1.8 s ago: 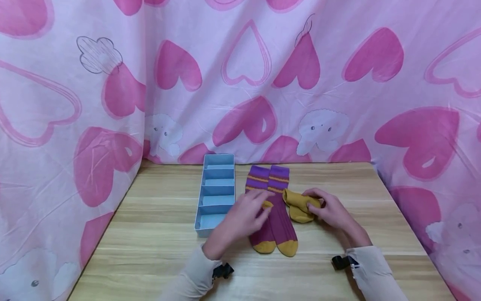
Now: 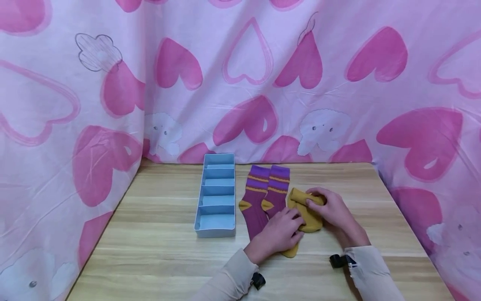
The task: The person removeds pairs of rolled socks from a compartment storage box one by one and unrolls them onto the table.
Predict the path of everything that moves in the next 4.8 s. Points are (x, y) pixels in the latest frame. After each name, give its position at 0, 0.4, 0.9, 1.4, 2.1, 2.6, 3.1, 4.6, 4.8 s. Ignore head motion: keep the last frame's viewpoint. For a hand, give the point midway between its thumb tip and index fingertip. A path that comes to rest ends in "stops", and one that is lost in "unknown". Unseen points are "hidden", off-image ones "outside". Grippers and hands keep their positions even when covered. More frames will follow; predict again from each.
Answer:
right hand: (308, 198) (309, 197) (310, 196) (309, 198) (311, 196) (312, 191) (312, 191) (314, 181) (313, 181)

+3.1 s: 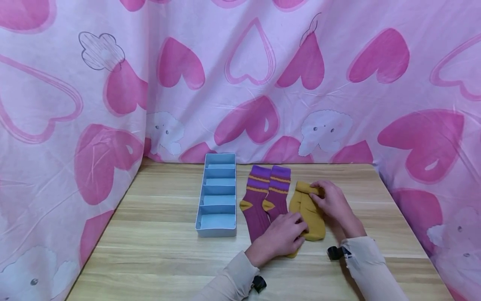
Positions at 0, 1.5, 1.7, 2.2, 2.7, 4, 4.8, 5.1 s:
left hand: (308, 237) (310, 240) (309, 240) (310, 243) (311, 246) (312, 246) (307, 215) (306, 218)
right hand: (313, 192) (315, 182) (314, 182) (315, 181) (315, 183) (314, 176) (319, 191) (323, 194)

